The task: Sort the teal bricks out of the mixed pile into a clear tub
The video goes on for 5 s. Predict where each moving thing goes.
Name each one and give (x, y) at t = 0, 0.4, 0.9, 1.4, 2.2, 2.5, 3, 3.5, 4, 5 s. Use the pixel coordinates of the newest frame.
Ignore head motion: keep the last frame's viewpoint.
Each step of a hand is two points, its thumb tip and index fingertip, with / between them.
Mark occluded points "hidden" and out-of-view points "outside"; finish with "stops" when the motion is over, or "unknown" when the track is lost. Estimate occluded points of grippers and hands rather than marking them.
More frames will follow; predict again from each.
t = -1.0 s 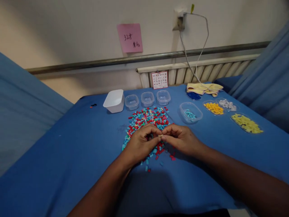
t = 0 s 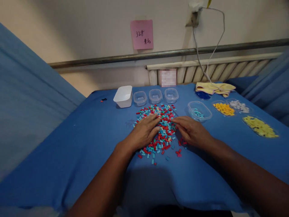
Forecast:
left hand: (160, 129)/(162, 119) (164, 143)/(167, 145) (129, 107)/(133, 109) (133, 110)/(134, 113) (134, 109)/(135, 112) stops
right hand: (177, 127)/(169, 124) (184, 129)/(177, 129) (185, 126)/(179, 124) (182, 123)/(176, 122) (185, 123)/(181, 122) (185, 122)/(181, 122) (181, 125)/(179, 126) (180, 127)/(176, 128) (181, 127)/(176, 130) (191, 128)/(186, 131)

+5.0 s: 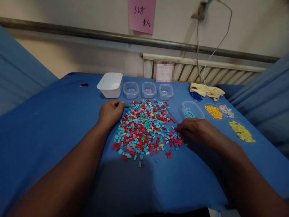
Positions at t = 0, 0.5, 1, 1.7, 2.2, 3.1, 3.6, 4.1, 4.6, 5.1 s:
right hand: (183, 130)/(177, 132) (181, 134)/(175, 133) (181, 132)/(180, 134) (177, 137)/(169, 138) (176, 136)/(172, 138) (174, 126)/(172, 127) (170, 132)/(165, 132) (172, 132)/(167, 135) (194, 110)/(189, 108) (173, 143)/(171, 143)

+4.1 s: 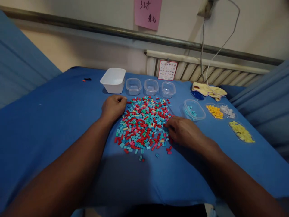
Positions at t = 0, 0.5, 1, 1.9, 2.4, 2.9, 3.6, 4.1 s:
right hand: (172, 129)/(168, 132) (195, 108)/(191, 106) (174, 139)/(171, 139) (169, 136)/(167, 139) (172, 137)/(170, 140) (184, 119)/(182, 119) (166, 134)/(159, 136) (165, 136)/(164, 137)

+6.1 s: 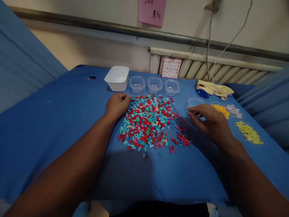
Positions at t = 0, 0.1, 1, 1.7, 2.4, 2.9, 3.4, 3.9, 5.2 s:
small teal brick: hidden hidden (163, 127) (173, 122) (199, 106) hidden hidden hidden hidden
right hand: (194, 112)/(192, 109) (179, 122)/(176, 121) (168, 130)/(168, 133) (175, 124)/(173, 126) (200, 106)/(199, 102) (193, 109)/(190, 106) (169, 128)/(163, 121) (176, 123)/(169, 123) (189, 118)/(186, 118)

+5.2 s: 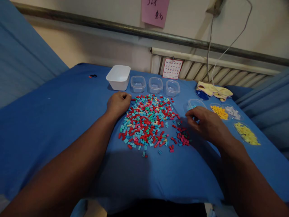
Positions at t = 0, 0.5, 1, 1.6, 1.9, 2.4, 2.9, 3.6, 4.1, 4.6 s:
mixed pile of red and teal bricks: (148, 121) (148, 121) (148, 121) (148, 121) (148, 121) (148, 121) (148, 121) (148, 121) (148, 121) (149, 114)
left hand: (130, 96)/(131, 101) (130, 96)/(130, 101) (130, 96)/(130, 101) (130, 96)/(130, 101) (130, 97)/(130, 101) (130, 96)/(131, 101) (131, 96)/(131, 101) (131, 97)/(132, 100) (134, 91)/(135, 92) (159, 153)/(165, 131)
right hand: (189, 118)/(186, 119) (177, 125)/(178, 129) (194, 109)/(191, 105) (166, 129)/(165, 132) (182, 117)/(178, 116) (164, 145)/(162, 147) (176, 134)/(173, 135) (168, 144)/(168, 148) (199, 110)/(196, 109) (189, 115)/(183, 113)

